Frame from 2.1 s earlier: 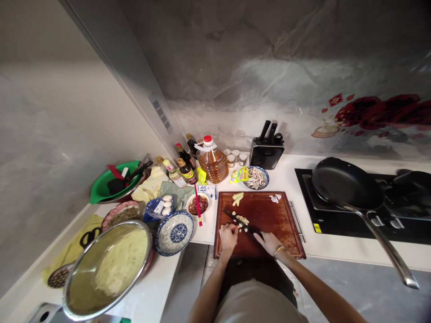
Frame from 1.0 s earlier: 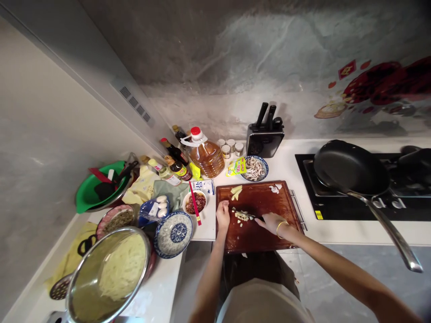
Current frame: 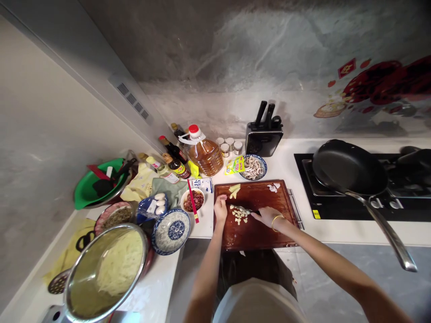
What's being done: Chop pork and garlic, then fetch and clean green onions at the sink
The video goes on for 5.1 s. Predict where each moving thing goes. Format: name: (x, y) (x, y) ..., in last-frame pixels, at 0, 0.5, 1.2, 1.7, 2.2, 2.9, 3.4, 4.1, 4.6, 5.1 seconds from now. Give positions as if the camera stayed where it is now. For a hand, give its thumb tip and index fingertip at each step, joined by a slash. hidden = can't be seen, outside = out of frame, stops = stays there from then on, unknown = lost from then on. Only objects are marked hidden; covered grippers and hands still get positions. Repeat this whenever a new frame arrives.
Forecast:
black cleaver: (246, 210) (249, 214) (247, 218) (247, 212) (248, 212) (250, 209) (259, 216) (259, 223) (268, 231) (288, 223)
left hand: (223, 198)/(227, 197) (223, 203)/(227, 200) (220, 207)/(224, 203) (219, 204)/(224, 200) (223, 205)/(226, 201) (253, 227)/(250, 212) (238, 216)/(232, 204) (255, 227)/(254, 211) (244, 210)/(246, 202) (250, 214)/(256, 210)
right hand: (252, 214)/(260, 216) (255, 218)/(262, 220) (254, 223)/(261, 225) (254, 217)/(261, 220) (256, 216)/(264, 217) (260, 213)/(265, 225) (273, 223)/(279, 237) (266, 234)/(270, 231) (288, 244)/(290, 237) (301, 246)/(306, 242)

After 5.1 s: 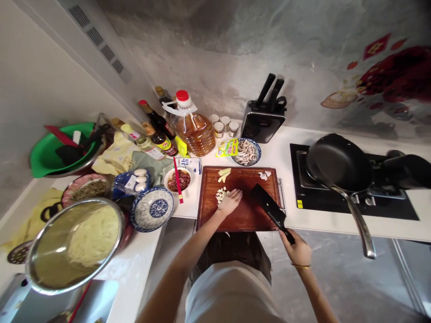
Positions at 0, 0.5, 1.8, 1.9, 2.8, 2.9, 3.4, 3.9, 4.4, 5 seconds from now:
black cleaver: (272, 211) (241, 204) (251, 209) (253, 209) (239, 193) (238, 194) (233, 189) (235, 190) (233, 188) (233, 187)
left hand: (237, 200)/(243, 196) (225, 200)/(225, 201) (223, 204)/(221, 192) (227, 203)/(224, 191) (222, 201)/(228, 197) (219, 202)/(223, 196) (211, 175)/(213, 171) (213, 175)/(215, 170) (210, 178)/(211, 174) (208, 177)/(211, 172)
right hand: (281, 233)/(286, 229) (252, 219)/(257, 215) (261, 225)/(264, 224) (263, 225)/(261, 226) (246, 198)/(252, 203) (245, 198)/(251, 204) (243, 195)/(251, 199) (243, 197)/(250, 200) (242, 193)/(250, 196) (241, 192)/(250, 194)

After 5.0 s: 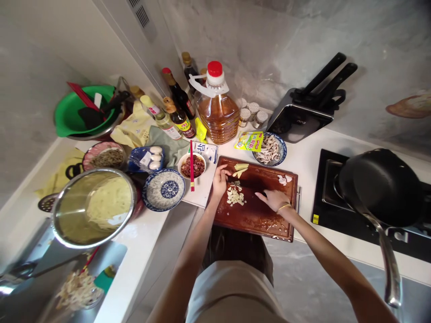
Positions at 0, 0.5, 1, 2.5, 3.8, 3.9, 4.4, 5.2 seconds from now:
black cleaver: (248, 187) (245, 194) (246, 198) (244, 209) (244, 197) (244, 200) (245, 198) (248, 183)
left hand: (225, 170)/(228, 166) (215, 181)/(218, 176) (215, 184)/(217, 178) (217, 195)/(219, 190) (217, 181)/(219, 174) (218, 181)/(221, 176) (221, 183)/(223, 177) (225, 167)/(227, 162)
right hand: (256, 194)/(264, 196) (252, 201)/(262, 205) (253, 206)/(262, 208) (254, 211)/(262, 209) (253, 205)/(261, 206) (252, 205)/(261, 206) (254, 206)/(261, 206) (257, 188)/(264, 191)

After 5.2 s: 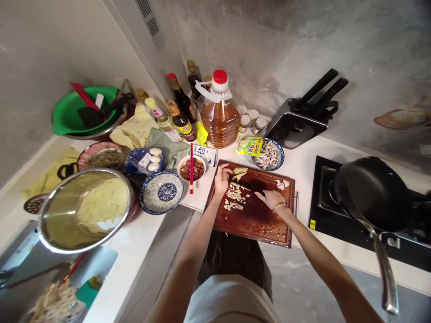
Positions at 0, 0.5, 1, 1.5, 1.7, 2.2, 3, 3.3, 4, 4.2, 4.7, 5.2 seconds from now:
black cleaver: (248, 187) (247, 190) (247, 196) (246, 200) (244, 204) (242, 211) (242, 212) (242, 212) (248, 188) (249, 188) (249, 196) (253, 207)
left hand: (226, 170)/(228, 165) (226, 174)/(228, 169) (224, 176)/(226, 172) (224, 181)/(228, 179) (221, 182)/(225, 181) (217, 192)/(222, 191) (214, 194)/(218, 191) (217, 193)/(221, 191) (225, 168)/(228, 167) (225, 171)/(228, 170) (236, 194)/(232, 179) (250, 222)/(250, 203)
right hand: (257, 192)/(263, 195) (257, 198)/(264, 201) (255, 204)/(262, 206) (255, 208)/(263, 211) (253, 210)/(260, 213) (251, 216)/(259, 217) (251, 218)/(259, 220) (252, 216)/(260, 217) (257, 193)/(264, 199) (257, 194)/(264, 198) (259, 201)/(261, 214) (264, 215)/(266, 230)

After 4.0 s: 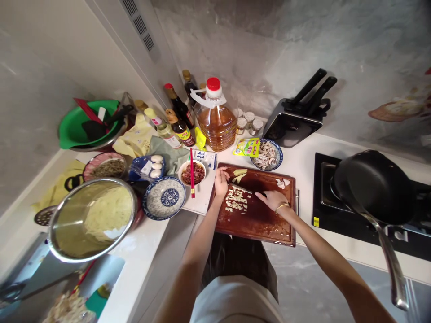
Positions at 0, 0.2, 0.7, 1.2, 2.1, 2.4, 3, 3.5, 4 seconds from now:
black cleaver: (248, 188) (248, 189) (249, 196) (253, 207) (242, 214) (262, 231) (270, 229) (274, 227) (272, 223)
pile of chopped garlic: (237, 200) (237, 200) (237, 200) (230, 200) (237, 198) (237, 195) (244, 206) (243, 203) (244, 201)
left hand: (223, 170)/(227, 169) (224, 174)/(228, 172) (236, 195)/(231, 180) (252, 222)/(251, 203) (255, 228)/(258, 209) (241, 208)/(245, 200) (239, 205)/(243, 193) (238, 205)/(242, 193) (242, 184)/(240, 177)
right hand: (257, 192)/(264, 198) (257, 194)/(264, 197) (259, 200)/(263, 214) (266, 214)/(268, 229) (255, 232)/(257, 224) (278, 254)/(280, 244) (282, 258)/(281, 251) (282, 254)/(281, 247) (281, 251)/(277, 245)

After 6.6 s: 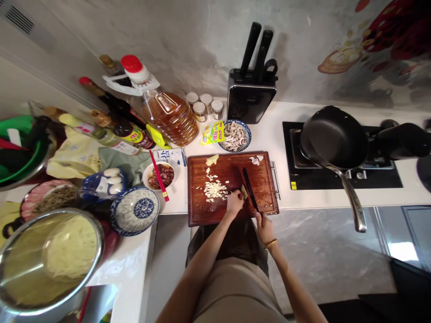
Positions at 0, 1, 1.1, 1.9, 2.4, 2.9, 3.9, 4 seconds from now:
black cleaver: (251, 194) (249, 194) (249, 194) (259, 188) (244, 181) (232, 178) (250, 178) (254, 180)
small ginger slices: (212, 161) (212, 161) (212, 161) (212, 161) (219, 164) (224, 170) (227, 167) (228, 169)
left hand: (242, 194)/(244, 197) (240, 195)/(243, 197) (240, 195)/(242, 196) (237, 188)/(232, 185) (220, 167)/(222, 165) (221, 176)/(224, 172) (224, 168)/(226, 163) (228, 171)/(231, 164)
right hand: (257, 213)/(256, 215) (258, 212)/(256, 214) (256, 212)/(255, 214) (265, 210)/(260, 211) (252, 200)/(248, 202) (241, 192)/(241, 196) (256, 197)/(254, 207) (259, 199)/(257, 209)

